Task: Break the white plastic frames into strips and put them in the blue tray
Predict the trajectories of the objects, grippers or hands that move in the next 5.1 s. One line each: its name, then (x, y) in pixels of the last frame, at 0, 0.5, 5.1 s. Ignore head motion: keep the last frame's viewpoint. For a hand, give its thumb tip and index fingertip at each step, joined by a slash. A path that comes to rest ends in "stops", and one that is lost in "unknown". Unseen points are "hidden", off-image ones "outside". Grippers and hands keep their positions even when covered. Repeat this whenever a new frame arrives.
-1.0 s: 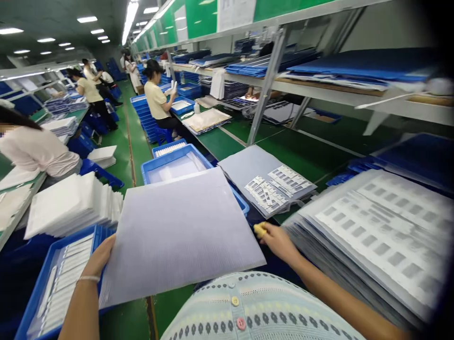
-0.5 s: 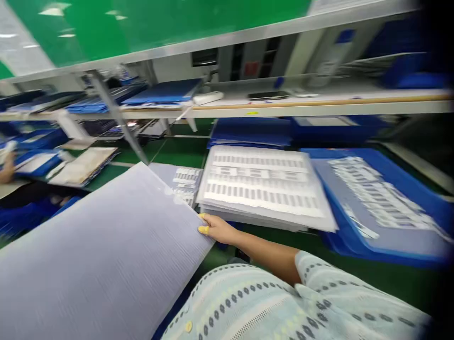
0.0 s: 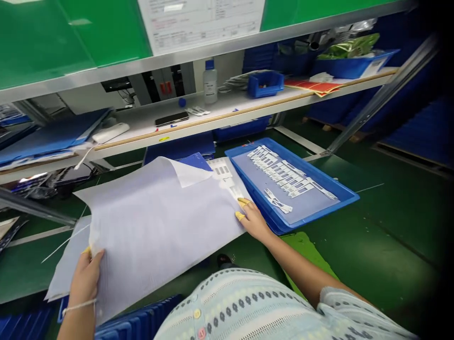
large pale lavender liner sheet: (163, 227) (192, 200) (196, 194)
pair of white plastic frames: (287, 190) (287, 190) (300, 180)
left hand: (103, 249)/(102, 245) (140, 211)/(138, 211) unknown
right hand: (236, 213)/(233, 203) (254, 204)/(252, 197) (307, 187)/(298, 179)

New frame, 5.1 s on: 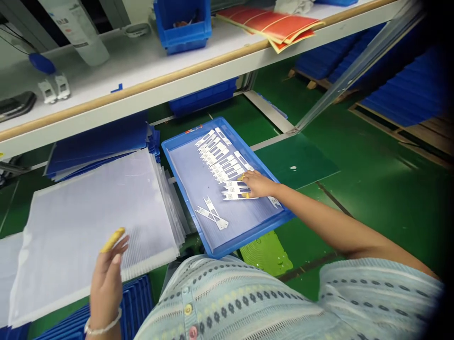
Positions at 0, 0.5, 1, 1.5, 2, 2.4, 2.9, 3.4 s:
pair of white plastic frames: (236, 189) (156, 214) (40, 295) outside outside outside (31, 221) (46, 213)
white plastic frame: (236, 196) (147, 225) outside outside outside outside outside outside
right hand: (244, 194)/(238, 182) (163, 227)/(163, 206) (50, 337)/(24, 286) outside outside outside (36, 242)/(37, 232) (51, 231)/(49, 222)

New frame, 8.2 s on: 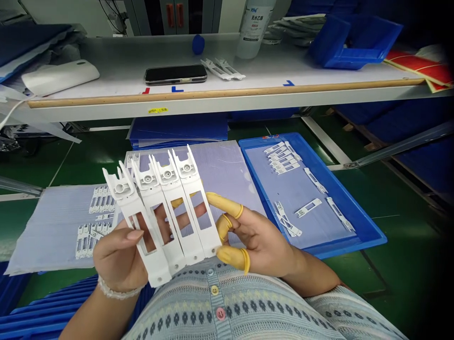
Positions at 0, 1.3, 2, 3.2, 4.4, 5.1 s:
white plastic frame: hidden (120, 226) (107, 230) (40, 230) (25, 245) (61, 230)
pair of white plastic frames: hidden (160, 211) (147, 169) (134, 169) stops
pair of white plastic frames: hidden (138, 217) (116, 226) (52, 224) (61, 232) (90, 220)
right hand: (220, 256)/(205, 196) (168, 248)/(161, 228) (144, 187)/(143, 178) (46, 281)/(49, 246) (76, 279)/(70, 254) (98, 256)/(100, 241)

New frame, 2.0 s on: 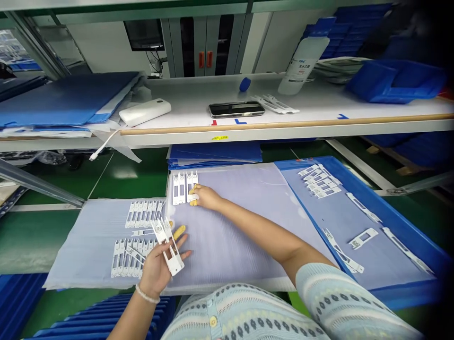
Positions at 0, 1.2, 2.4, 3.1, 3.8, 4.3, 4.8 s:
white plastic frame: (166, 248) (146, 246) (142, 260) (153, 246) (158, 225) (147, 251) (148, 255)
pair of white plastic frames: (174, 245) (142, 251) (158, 266) (167, 246) (178, 220) (166, 247) (167, 252)
left hand: (172, 240)/(172, 225) (144, 231)/(163, 203) (155, 261)/(162, 212) (166, 244)/(171, 210) (166, 217)/(170, 198) (166, 247)/(165, 211) (166, 253)/(167, 216)
right hand: (190, 205)/(188, 195) (159, 302)/(153, 263) (187, 304)/(178, 274) (181, 278)/(179, 262) (188, 247)/(182, 234) (186, 278)/(186, 271) (187, 286)/(188, 278)

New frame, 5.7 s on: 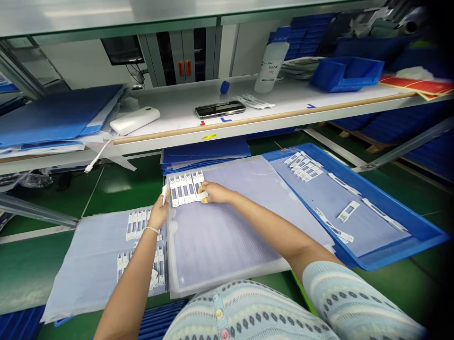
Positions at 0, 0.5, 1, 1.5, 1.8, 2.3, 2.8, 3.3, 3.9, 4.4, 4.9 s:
white plastic frame: (165, 195) (168, 195) (169, 196) (170, 197) (171, 197) (170, 199) (169, 199) (177, 201) (176, 200) (180, 200) (188, 202)
left hand: (171, 197)/(169, 192) (174, 197)/(171, 190) (175, 198)/(173, 192) (176, 200)/(173, 195) (176, 200)/(174, 195) (176, 202)/(175, 197) (175, 203)/(173, 198) (176, 208)/(175, 198) (177, 209)/(174, 200) (175, 206)/(179, 196) (178, 208)/(185, 197)
right hand: (203, 202)/(199, 195) (203, 203)/(199, 195) (194, 206)/(192, 192) (194, 205)/(192, 195) (189, 206)/(187, 192) (186, 206)/(187, 197) (179, 207)/(181, 198) (187, 203)/(189, 193) (200, 193)/(203, 184) (198, 207)/(195, 193) (193, 206)/(193, 197)

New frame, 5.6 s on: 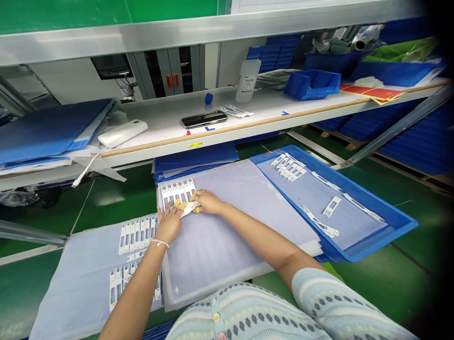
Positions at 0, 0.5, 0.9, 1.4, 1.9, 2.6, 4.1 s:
white plastic frame: (189, 209) (190, 209) (192, 209) (182, 214) (192, 207) (199, 192) (200, 189)
left hand: (176, 217)/(183, 205) (177, 218)/(186, 206) (180, 220)/(190, 206) (183, 202)/(186, 193) (188, 191)/(191, 185) (196, 206)/(194, 195) unknown
right hand: (193, 211)/(191, 202) (195, 211)/(189, 201) (198, 209)/(188, 198) (190, 223)/(186, 207) (198, 221)/(190, 211) (204, 205)/(201, 198) (304, 168)/(298, 165)

